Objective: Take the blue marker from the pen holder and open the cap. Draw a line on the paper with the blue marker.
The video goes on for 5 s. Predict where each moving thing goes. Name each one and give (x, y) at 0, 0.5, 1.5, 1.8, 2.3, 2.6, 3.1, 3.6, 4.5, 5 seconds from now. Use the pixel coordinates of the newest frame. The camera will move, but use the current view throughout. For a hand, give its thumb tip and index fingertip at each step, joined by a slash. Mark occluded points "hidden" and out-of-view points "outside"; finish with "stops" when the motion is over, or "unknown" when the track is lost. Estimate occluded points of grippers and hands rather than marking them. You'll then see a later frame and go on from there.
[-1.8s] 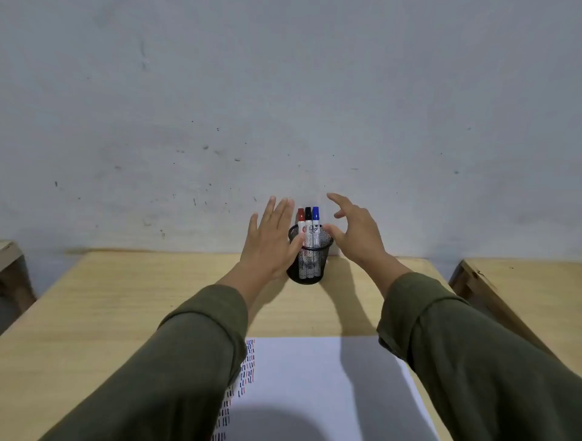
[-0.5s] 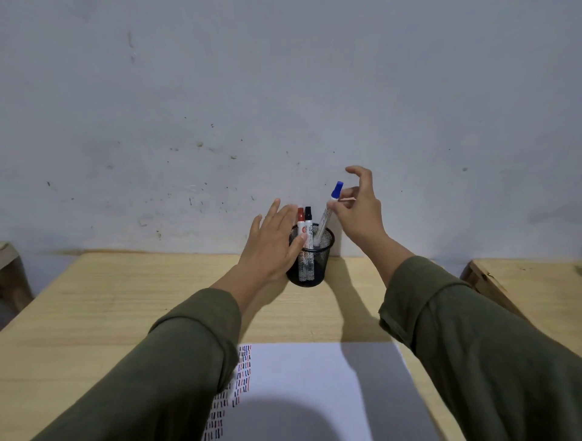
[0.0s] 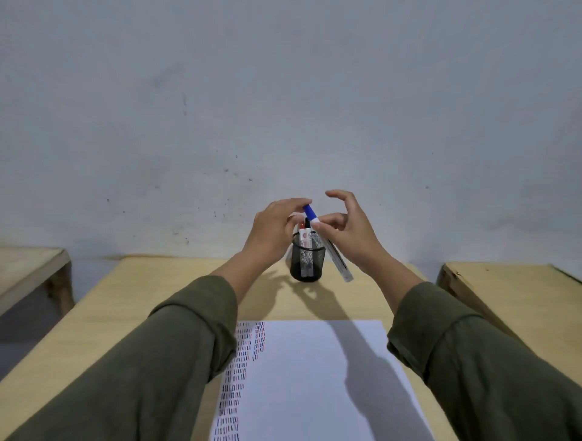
blue marker: (329, 246) (313, 257) (322, 253) (313, 271) (298, 320) (303, 332) (295, 339) (294, 340) (305, 300) (322, 274)
blue marker cap: (310, 213) (273, 247) (274, 244) (252, 262) (210, 335) (213, 343) (214, 344) (214, 344) (234, 295) (269, 269)
left hand: (297, 215)/(309, 199) (265, 238)/(269, 237) (277, 242)/(280, 238) (251, 248)/(253, 259) (218, 334)/(216, 335) (221, 341)/(213, 330) (236, 358)/(209, 325) (237, 358)/(209, 324) (226, 288)/(231, 289) (264, 260)/(268, 269)
right hand: (313, 223)/(323, 195) (325, 263)/(329, 240) (311, 241)/(301, 242) (299, 261)/(291, 258) (277, 326)/(273, 320) (283, 336)/(278, 334) (279, 341)/(272, 345) (278, 343)/(272, 344) (284, 297)/(277, 294) (299, 270)/(290, 267)

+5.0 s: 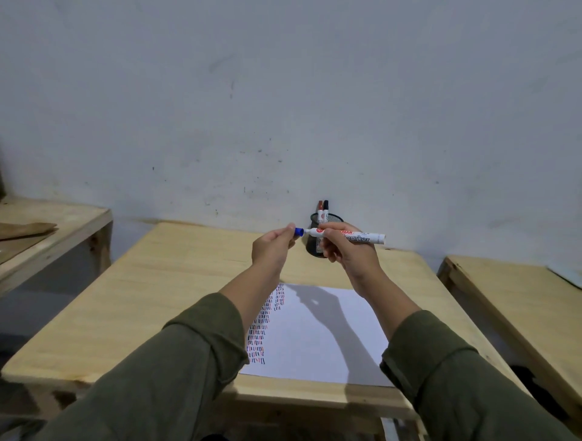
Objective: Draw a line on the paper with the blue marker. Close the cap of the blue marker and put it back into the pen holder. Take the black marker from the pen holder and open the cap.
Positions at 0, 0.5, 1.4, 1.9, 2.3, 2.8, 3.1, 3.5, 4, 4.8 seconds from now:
blue marker: (346, 235) (348, 232) (341, 221) (344, 195) (332, 210) (330, 222) stops
blue marker cap: (298, 232) (309, 230) (332, 189) (352, 174) (335, 190) (331, 204) stops
black marker: (326, 218) (326, 218) (326, 218) (326, 218) (326, 218) (326, 218) (326, 218) (326, 218) (325, 223) (343, 188)
black marker cap: (326, 205) (326, 205) (326, 205) (326, 205) (326, 205) (326, 205) (326, 205) (326, 205) (326, 205) (343, 166)
left hand: (294, 225)/(297, 232) (305, 224)/(308, 228) (328, 191)/(327, 190) (326, 215)/(313, 203) (323, 221)/(314, 210) (323, 221)/(316, 210) (323, 221)/(316, 210) (323, 221)/(316, 210) (323, 221)/(315, 211) (322, 173)/(321, 170)
right hand: (325, 233)/(317, 230) (326, 230)/(318, 226) (338, 220)/(342, 214) (342, 199)/(352, 167) (330, 213)/(334, 184) (330, 223)/(329, 199) (331, 216)/(328, 195) (327, 216)/(329, 203) (324, 216)/(327, 200) (343, 180)/(356, 157)

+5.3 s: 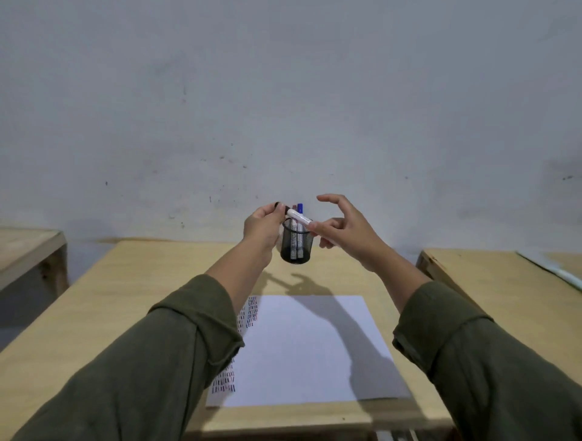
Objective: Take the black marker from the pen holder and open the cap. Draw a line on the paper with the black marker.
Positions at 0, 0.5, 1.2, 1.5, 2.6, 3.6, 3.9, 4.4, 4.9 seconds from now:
black marker: (306, 221) (335, 215) (309, 235) (292, 256) (291, 286) (291, 299) (291, 299) (294, 298) (301, 283)
black marker cap: (281, 207) (293, 213) (268, 231) (253, 253) (215, 302) (215, 303) (215, 303) (215, 303) (230, 287)
left hand: (284, 205)/(284, 206) (291, 210)/(293, 214) (263, 226)/(269, 224) (247, 247)/(254, 246) (224, 305)/(210, 288) (236, 330)/(206, 291) (236, 330)/(206, 291) (229, 317)/(208, 288) (225, 280)/(231, 276)
right hand: (311, 224)/(316, 200) (325, 209)/(316, 206) (289, 229)/(282, 233) (272, 255)/(268, 257) (274, 291)/(267, 293) (273, 305)/(267, 310) (272, 304)/(268, 310) (275, 301)/(270, 306) (281, 281)/(276, 281)

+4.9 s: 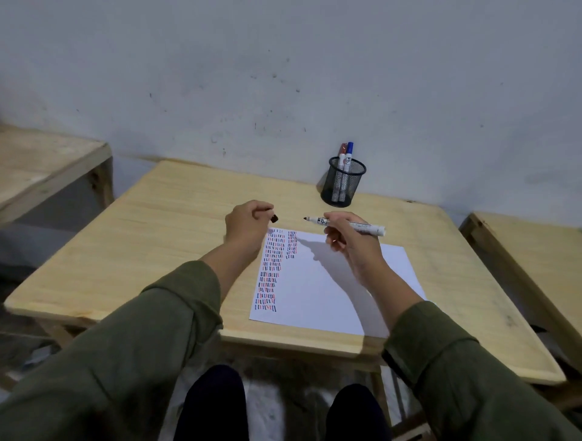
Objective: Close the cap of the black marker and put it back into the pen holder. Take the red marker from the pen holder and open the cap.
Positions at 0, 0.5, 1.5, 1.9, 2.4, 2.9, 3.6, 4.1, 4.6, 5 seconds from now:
black marker: (346, 225) (378, 185) (392, 184) (377, 165) (378, 131) (366, 134) (353, 163) (353, 171) stops
black marker cap: (274, 218) (318, 178) (338, 180) (340, 146) (380, 107) (374, 119) (355, 149) stops
red marker: (339, 173) (339, 173) (339, 173) (339, 173) (339, 173) (339, 173) (339, 173) (341, 170) (357, 128) (365, 168)
red marker cap: (343, 148) (343, 148) (343, 148) (343, 148) (343, 148) (343, 148) (343, 148) (345, 149) (370, 109) (353, 136)
left hand: (269, 211)/(275, 208) (314, 174)/(316, 175) (335, 174)/(337, 175) (337, 141)/(342, 141) (349, 141)/(339, 136) (345, 161)/(333, 149) (343, 165)/(333, 154) (342, 166)/(332, 156) (334, 130)/(327, 129) (352, 125)/(356, 119)
right hand: (329, 219)/(324, 218) (355, 180)/(347, 180) (364, 178)/(353, 177) (385, 149)/(352, 155) (372, 140)/(390, 107) (362, 145)/(375, 106) (350, 165)/(351, 138) (344, 156)/(345, 143) (365, 117)/(381, 98) (355, 139)/(368, 124)

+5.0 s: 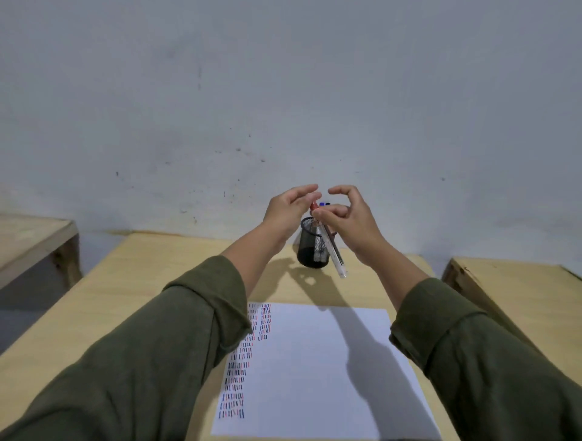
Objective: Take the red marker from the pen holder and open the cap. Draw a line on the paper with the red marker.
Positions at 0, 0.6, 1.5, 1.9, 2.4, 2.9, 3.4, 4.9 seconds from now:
red marker: (329, 241) (317, 252) (326, 264) (309, 289) (308, 329) (310, 317) (303, 324) (328, 264)
red marker cap: (315, 207) (276, 236) (280, 248) (229, 267) hidden hidden hidden (268, 251)
left hand: (313, 196)/(317, 189) (276, 215)/(274, 225) (274, 237)/(282, 235) (222, 253)/(231, 260) (235, 321)/(234, 320) (246, 331)/(231, 315) (246, 332)/(229, 313) (263, 246)/(266, 243)
right hand: (316, 211)/(329, 194) (321, 251)/(316, 238) (303, 249)/(294, 248) (285, 282)/(278, 282) (281, 324)/(281, 329) (286, 318)/(283, 321) (280, 325)/(277, 329) (304, 257)/(294, 252)

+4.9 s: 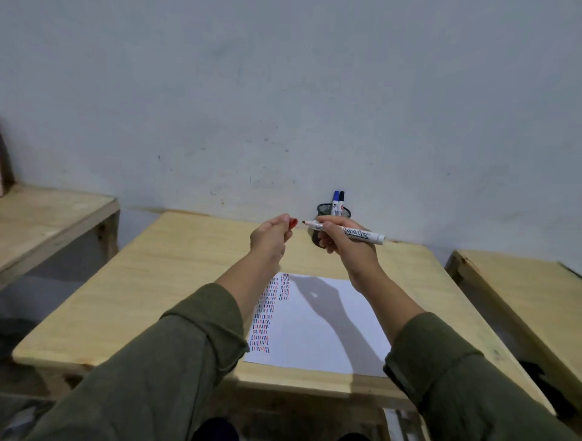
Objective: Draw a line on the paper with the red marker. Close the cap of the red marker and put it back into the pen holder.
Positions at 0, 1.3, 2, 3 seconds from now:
red marker: (345, 231) (329, 223) (348, 186) (326, 218)
red marker cap: (293, 223) (307, 198) (356, 161) (329, 195)
left hand: (289, 218)/(291, 217) (303, 195)/(306, 191) (330, 203)/(321, 194) (327, 212)/(320, 204)
right hand: (325, 225)/(317, 221) (345, 208)/(318, 205) (347, 185)/(358, 151) (326, 202)/(325, 196)

